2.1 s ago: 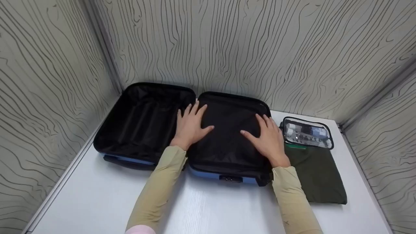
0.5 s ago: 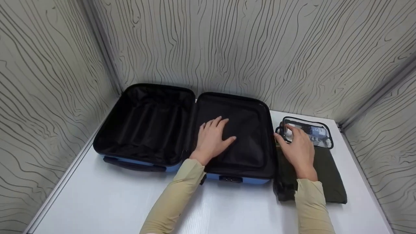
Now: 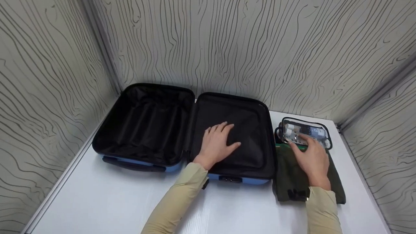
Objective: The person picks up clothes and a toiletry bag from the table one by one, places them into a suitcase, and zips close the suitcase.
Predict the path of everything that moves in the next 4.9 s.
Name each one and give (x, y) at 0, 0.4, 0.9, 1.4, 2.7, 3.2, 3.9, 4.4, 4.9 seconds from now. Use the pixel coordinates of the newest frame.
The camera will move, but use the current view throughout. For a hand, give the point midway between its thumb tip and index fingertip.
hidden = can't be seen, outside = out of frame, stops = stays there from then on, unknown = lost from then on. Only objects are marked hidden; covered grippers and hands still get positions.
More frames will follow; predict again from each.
folded olive green shirt: (304, 174) (304, 174) (304, 174) (304, 174) (306, 174) (310, 181) (311, 181) (314, 175) (320, 171)
left hand: (241, 139) (244, 142) (258, 151) (281, 151) (291, 187) (299, 197) (294, 193) (294, 186) unknown
right hand: (301, 144) (317, 157) (329, 168) (331, 170) (335, 180) (342, 186) (346, 178) (351, 166) (354, 157)

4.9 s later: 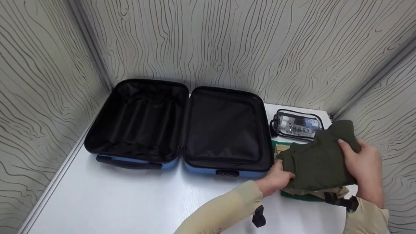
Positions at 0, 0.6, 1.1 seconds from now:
folded olive green shirt: (318, 162) (316, 150) (302, 145)
right hand: (348, 146) (348, 138) (332, 135)

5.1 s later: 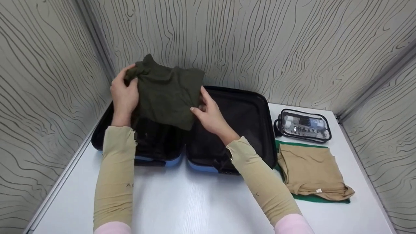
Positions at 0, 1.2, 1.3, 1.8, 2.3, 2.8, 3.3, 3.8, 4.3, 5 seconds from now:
folded olive green shirt: (166, 93) (159, 122) (158, 123) (152, 128) (152, 131) (147, 131) stops
left hand: (142, 76) (144, 102) (143, 104) (137, 111) (134, 114) (140, 114) (148, 106) (159, 101) (173, 99) (194, 106)
right hand: (201, 103) (186, 134) (185, 135) (175, 146) (174, 148) (174, 146) (183, 135) (202, 123) (223, 114) (249, 113)

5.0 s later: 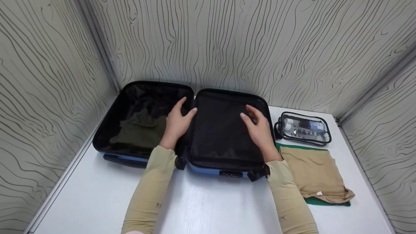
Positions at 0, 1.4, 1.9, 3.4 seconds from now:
left hand: (195, 108) (222, 119) (240, 118) (300, 148)
right hand: (249, 115) (298, 133) (303, 136) (328, 151)

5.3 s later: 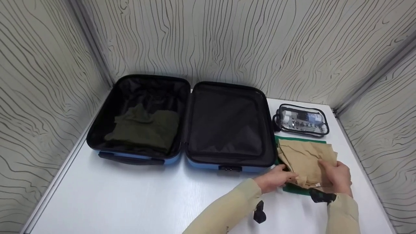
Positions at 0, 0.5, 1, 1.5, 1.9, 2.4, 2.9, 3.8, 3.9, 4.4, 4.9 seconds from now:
folded tan shirt: (307, 164) (308, 164) (311, 161) (313, 157) (311, 152) (302, 145) (297, 138) (284, 126) (282, 126) (273, 124) (267, 120)
left hand: (297, 176) (297, 176) (301, 173) (303, 167) (297, 157) (282, 144) (275, 134) (263, 120) (261, 118) (254, 117) (249, 115)

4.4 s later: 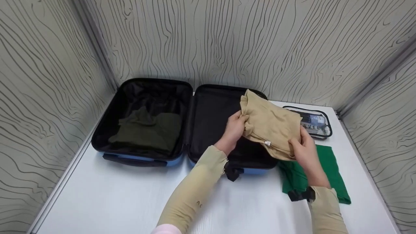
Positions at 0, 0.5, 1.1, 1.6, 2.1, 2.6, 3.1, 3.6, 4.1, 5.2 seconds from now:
folded tan shirt: (271, 124) (264, 120) (252, 114) (242, 106) (231, 101) (216, 95) (199, 89) (185, 97) (175, 102) (158, 110)
left hand: (255, 119) (250, 117) (236, 109) (227, 101) (213, 94) (196, 89) (179, 82) (164, 89) (155, 93) (143, 100)
right hand: (299, 134) (294, 129) (280, 122) (271, 115) (260, 110) (246, 103) (229, 97) (216, 107) (208, 116) (185, 123)

